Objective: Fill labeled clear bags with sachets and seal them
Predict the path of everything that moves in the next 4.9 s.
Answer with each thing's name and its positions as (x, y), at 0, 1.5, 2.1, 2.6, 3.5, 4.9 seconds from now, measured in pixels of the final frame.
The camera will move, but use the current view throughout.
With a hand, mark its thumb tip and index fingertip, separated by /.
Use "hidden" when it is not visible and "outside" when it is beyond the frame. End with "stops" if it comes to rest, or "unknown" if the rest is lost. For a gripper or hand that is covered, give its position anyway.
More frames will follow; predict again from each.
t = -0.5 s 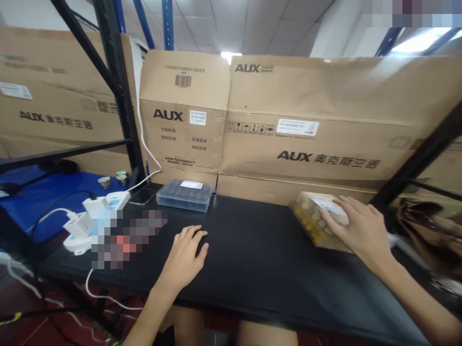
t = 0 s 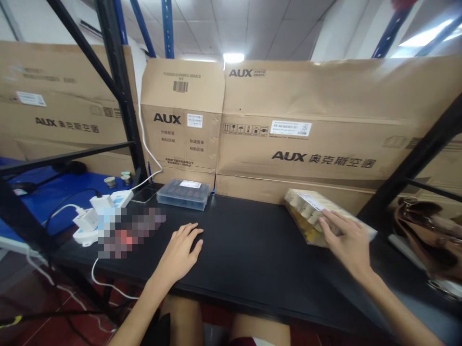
clear labeled box of beige sachets: (326, 214) (186, 183) stops
clear labeled box of yellow sachets: (316, 232) (316, 232) (316, 232) (317, 222) (224, 165) (190, 174)
left hand: (199, 239)/(203, 232) (199, 241)/(203, 234) (199, 242)/(204, 234) (199, 241)/(203, 235) (199, 241)/(204, 235) (205, 236)/(212, 230)
right hand: (321, 218)/(320, 213) (210, 196)/(207, 187) (209, 198)/(205, 187) (310, 236)/(312, 229) (249, 177)/(250, 165) (275, 260)/(270, 252)

